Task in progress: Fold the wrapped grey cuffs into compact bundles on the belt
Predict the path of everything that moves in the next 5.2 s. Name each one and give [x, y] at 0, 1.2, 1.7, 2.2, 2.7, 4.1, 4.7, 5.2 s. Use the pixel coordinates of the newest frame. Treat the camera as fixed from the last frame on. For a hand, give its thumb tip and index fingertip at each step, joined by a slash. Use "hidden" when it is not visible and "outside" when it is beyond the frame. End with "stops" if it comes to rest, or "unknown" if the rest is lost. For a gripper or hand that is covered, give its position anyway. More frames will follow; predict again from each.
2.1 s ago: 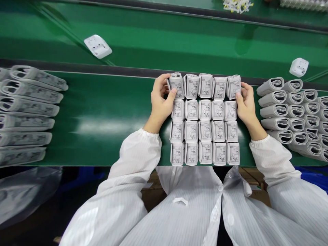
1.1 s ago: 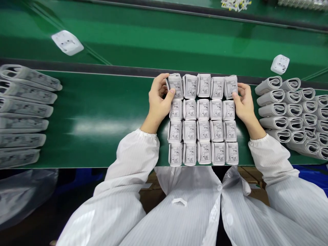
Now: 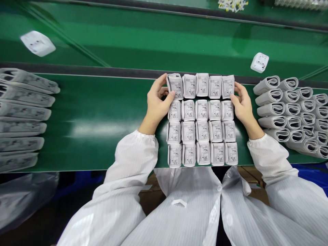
row of five folded grey cuffs: [201, 110] [201, 110] [201, 110] [201, 110] [201, 110] [206, 102] stops
left hand: [175, 94]/[168, 74] [176, 94]/[169, 76] [176, 95]/[169, 76] [178, 95]/[169, 78] [173, 90]/[167, 100] [181, 96]/[174, 98] [178, 99]/[175, 98] [175, 94]/[176, 95]
right hand: [231, 97]/[231, 82] [230, 97]/[235, 83] [230, 96]/[235, 84] [232, 94]/[233, 86] [227, 97]/[231, 104] [235, 89]/[240, 102] stops

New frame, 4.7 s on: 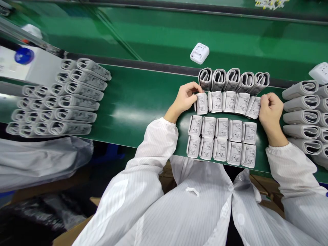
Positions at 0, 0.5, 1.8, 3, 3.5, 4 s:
left hand: [202, 95]/[199, 95] [203, 91]/[201, 92] [202, 93]/[203, 90] [204, 97]/[203, 91] [206, 100]/[207, 94] [206, 102]/[204, 94]

